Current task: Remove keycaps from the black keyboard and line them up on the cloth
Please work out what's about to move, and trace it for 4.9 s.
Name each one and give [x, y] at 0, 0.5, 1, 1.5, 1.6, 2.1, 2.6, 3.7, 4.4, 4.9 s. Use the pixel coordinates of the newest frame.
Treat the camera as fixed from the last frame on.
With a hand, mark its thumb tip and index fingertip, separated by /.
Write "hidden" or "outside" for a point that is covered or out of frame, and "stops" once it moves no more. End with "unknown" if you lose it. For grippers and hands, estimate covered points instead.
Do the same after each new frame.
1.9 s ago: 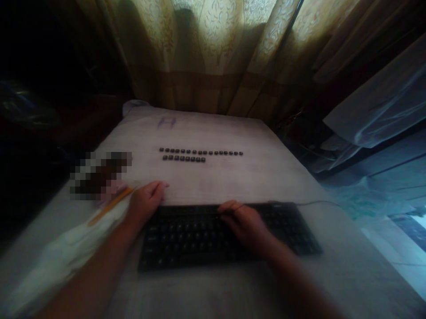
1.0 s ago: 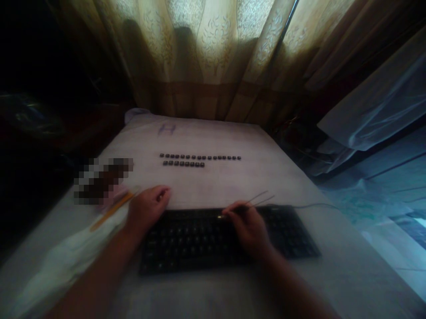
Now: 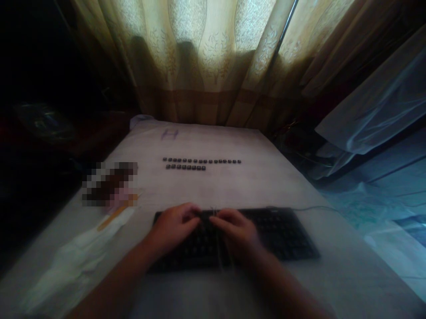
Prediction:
wire keycap puller with black handle: [218, 231] hidden hidden hidden hidden hidden hidden hidden [313, 191] [308, 206]
black keycap: [205, 216] [202, 217] [210, 220] [207, 191] [211, 177] [207, 169] stops
left hand: [199, 220]/[202, 216] [199, 219]/[203, 213] [209, 225]/[217, 215] [193, 209]/[196, 192] [181, 198]/[183, 186] [164, 189]/[168, 190] [164, 189]/[169, 190] [165, 190]/[169, 190] [160, 210]/[161, 200] [154, 218]/[158, 203]
right hand: [217, 226]/[209, 220] [213, 234]/[203, 234] [215, 227]/[209, 219] [209, 195]/[206, 191] [213, 182]/[211, 180] [209, 170]/[209, 170] [210, 170]/[209, 170] [207, 228]/[207, 229] [294, 199]/[293, 197] [294, 212]/[291, 207]

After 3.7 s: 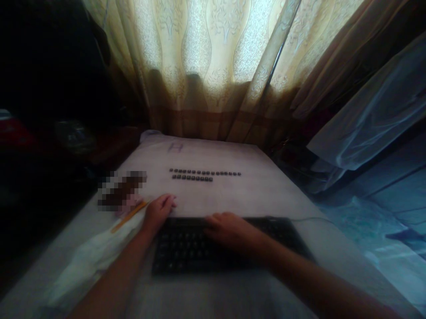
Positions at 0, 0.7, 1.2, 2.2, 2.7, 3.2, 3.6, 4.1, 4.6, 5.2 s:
wire keycap puller with black handle: hidden [306, 201] [302, 214] [268, 210] [231, 207] [230, 212] [226, 220] [231, 219] [245, 210] [243, 213]
left hand: [173, 197]/[175, 198] [169, 214]/[169, 206] [165, 221]/[166, 208] [199, 281]/[207, 223] [182, 227]/[179, 214] [169, 212]/[171, 215] [168, 214]/[172, 216] [169, 214]/[172, 216] [172, 213]/[173, 216] [201, 228]/[205, 224]
right hand: [211, 233]/[211, 235] [290, 208]/[289, 207] [289, 220]/[287, 216] [258, 214]/[258, 211] [227, 216]/[226, 214] [227, 222]/[224, 222] [224, 226]/[225, 231] [226, 225]/[224, 229] [236, 213]/[234, 218] [247, 219]/[240, 213]

